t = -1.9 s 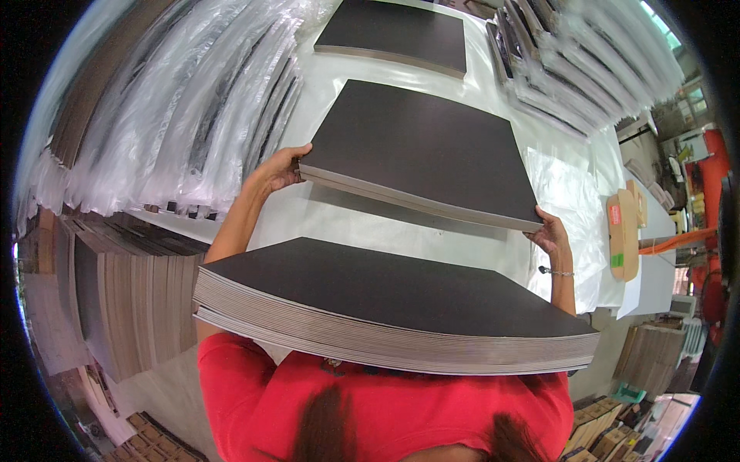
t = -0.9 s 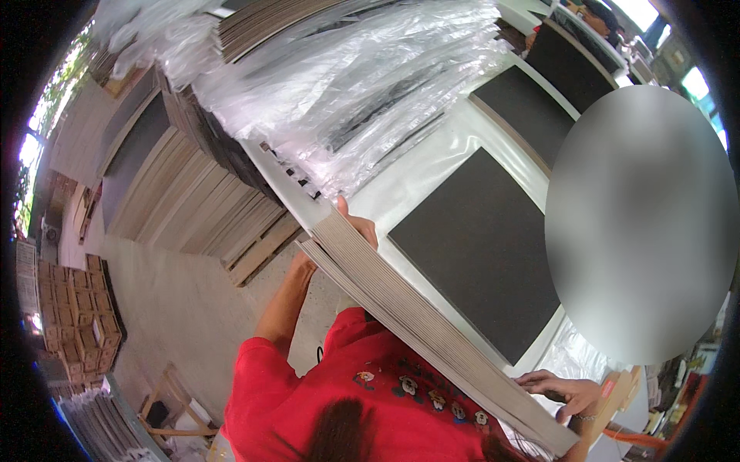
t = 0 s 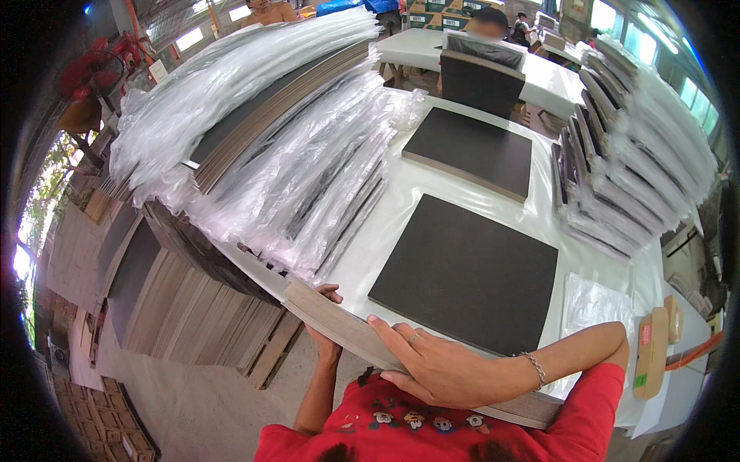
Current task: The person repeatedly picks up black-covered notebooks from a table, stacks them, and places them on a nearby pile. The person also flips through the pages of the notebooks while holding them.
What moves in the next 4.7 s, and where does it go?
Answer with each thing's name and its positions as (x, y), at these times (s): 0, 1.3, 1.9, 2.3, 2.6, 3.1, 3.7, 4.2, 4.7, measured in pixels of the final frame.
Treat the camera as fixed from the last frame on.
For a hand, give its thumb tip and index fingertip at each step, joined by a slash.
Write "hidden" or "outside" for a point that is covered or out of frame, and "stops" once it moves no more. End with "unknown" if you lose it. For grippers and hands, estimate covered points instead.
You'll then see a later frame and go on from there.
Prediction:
thick stack of black boards: (399, 356) (406, 361) (404, 359) (408, 347) (409, 336) (411, 334) (407, 336) stops
left hand: (318, 303)/(330, 287) (315, 355)/(282, 323) (366, 369)/(351, 337) (371, 359)/(355, 327) (374, 366)/(359, 332) (378, 369)/(364, 337) (378, 387)/(352, 349) (396, 395)/(364, 330) (397, 409)/(369, 340)
right hand: (388, 380)/(382, 320) (394, 390)/(365, 336) (399, 371)/(375, 319) (405, 367)/(386, 310) (411, 366)/(393, 309) (413, 364)/(398, 310) (415, 365)/(400, 308) stops

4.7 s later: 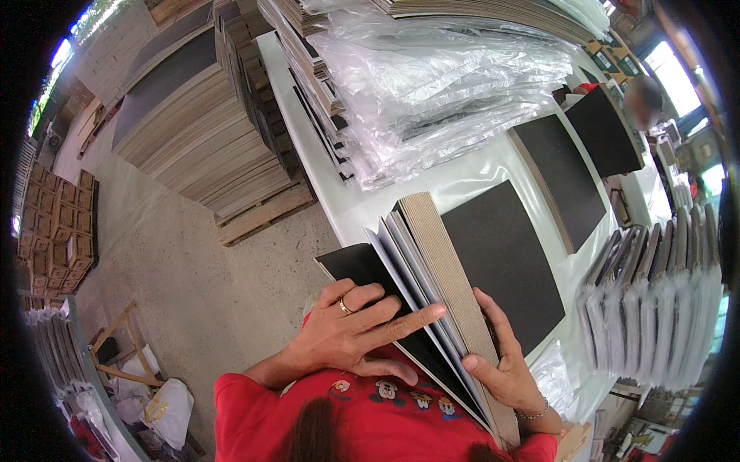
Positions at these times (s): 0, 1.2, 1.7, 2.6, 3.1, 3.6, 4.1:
thick stack of black boards: (432, 310) (440, 310) (431, 310) (434, 312) (427, 313) (422, 316) (418, 317)
left hand: (403, 389)/(432, 311) (423, 391)/(453, 316) (418, 393)/(448, 311) (421, 395)/(421, 339) (415, 404)/(462, 319) (418, 401)/(451, 323) (408, 404)/(444, 330)

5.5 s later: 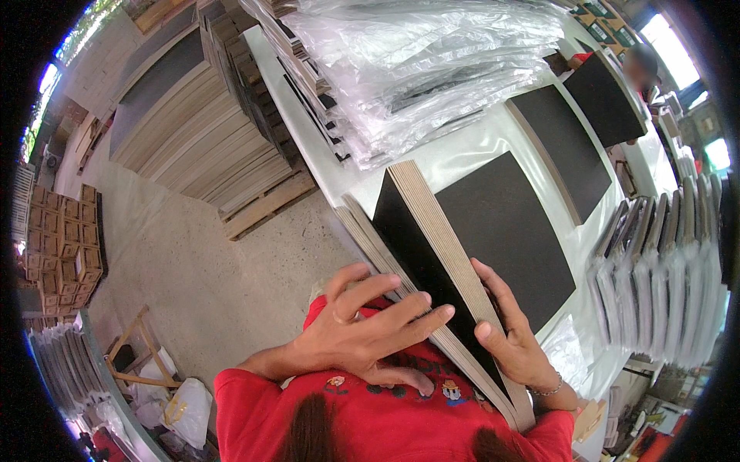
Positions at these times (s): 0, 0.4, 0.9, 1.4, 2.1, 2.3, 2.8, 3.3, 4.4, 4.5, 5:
thick stack of black boards: (428, 289) (429, 288) (426, 291) (431, 290) (434, 288) (444, 286) (440, 288) (434, 294) (441, 298) stops
left hand: (433, 386)/(451, 306) (440, 390)/(472, 291) (433, 391)/(462, 300) (449, 387)/(487, 296) (450, 378)/(471, 290) (459, 380)/(470, 300) (462, 379)/(487, 279) (441, 385)/(476, 296) (453, 388)/(481, 290) (453, 388)/(480, 291) (468, 384)/(493, 280)
right hand: (481, 328)/(475, 264) (485, 324)/(477, 263) (486, 323)/(473, 264) (492, 316)/(477, 257) (498, 308)/(482, 251) (503, 304)/(485, 252) (504, 302)/(485, 250) (497, 307)/(481, 253) (504, 299)/(480, 253) unknown

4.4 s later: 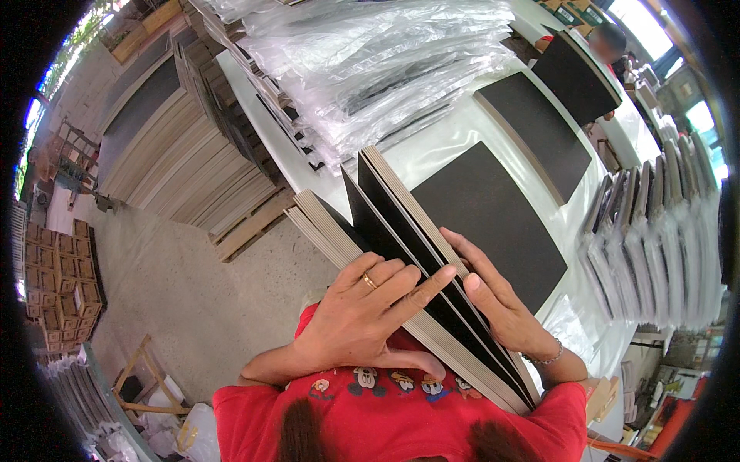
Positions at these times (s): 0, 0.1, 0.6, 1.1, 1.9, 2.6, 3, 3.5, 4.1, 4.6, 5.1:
left hand: (435, 373)/(448, 268) (436, 373)/(447, 270) (451, 367)/(460, 258) (441, 369)/(455, 266) (437, 373)/(457, 261) (441, 366)/(453, 265) (440, 365)/(448, 267) (446, 378)/(460, 269) (432, 384)/(447, 279) stops

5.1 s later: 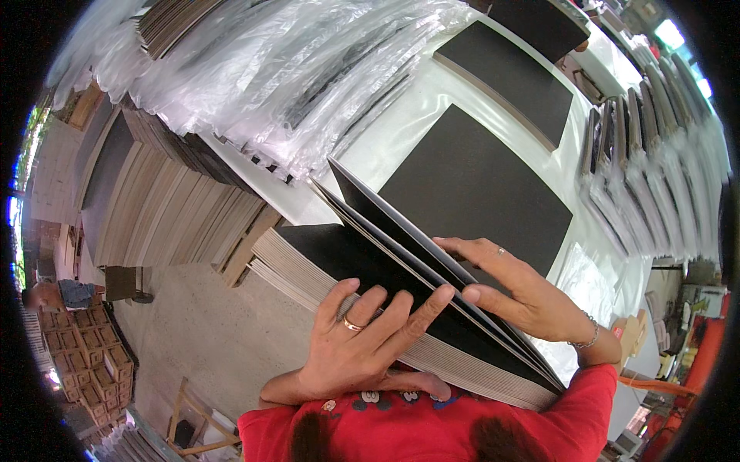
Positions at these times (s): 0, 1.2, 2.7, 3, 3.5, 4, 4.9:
thick stack of black boards: (400, 303) (554, 328) (532, 246) (514, 210) (493, 211) (492, 210) (502, 213)
left hand: (447, 395)/(442, 293) (290, 296)/(292, 226) (412, 171)/(386, 143) (467, 142)/(442, 139) (460, 147)/(437, 144) (455, 144)/(431, 142) (370, 219)/(365, 198)
right hand: (469, 292)/(447, 242) (522, 380)/(502, 346) (561, 322)/(572, 315) (577, 275)/(574, 275) (560, 259)/(551, 268) (559, 257)/(546, 264) (495, 321)/(509, 325)

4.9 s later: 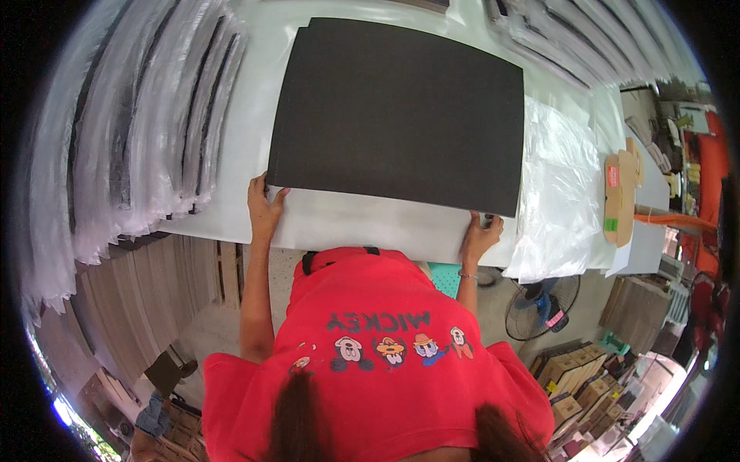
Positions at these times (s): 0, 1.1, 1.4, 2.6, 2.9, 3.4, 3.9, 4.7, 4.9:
thick stack of black boards: (402, 111) (397, 102) (400, 103) (386, 134) stops
left hand: (285, 191)/(270, 173) (282, 186)/(267, 169) (286, 180)/(269, 167) (303, 220)/(290, 204) (304, 268)/(294, 250) (222, 328)/(217, 322) (146, 380)/(148, 378) (128, 374)/(131, 372) (115, 367)/(109, 374)
right hand: (473, 215)/(490, 212) (478, 211)/(490, 202) (477, 206)/(489, 201) (470, 206)/(477, 194) (353, 230)/(350, 218) (148, 283)/(147, 277) (81, 251)/(96, 246) (81, 260)/(92, 245) (90, 232)/(99, 229)

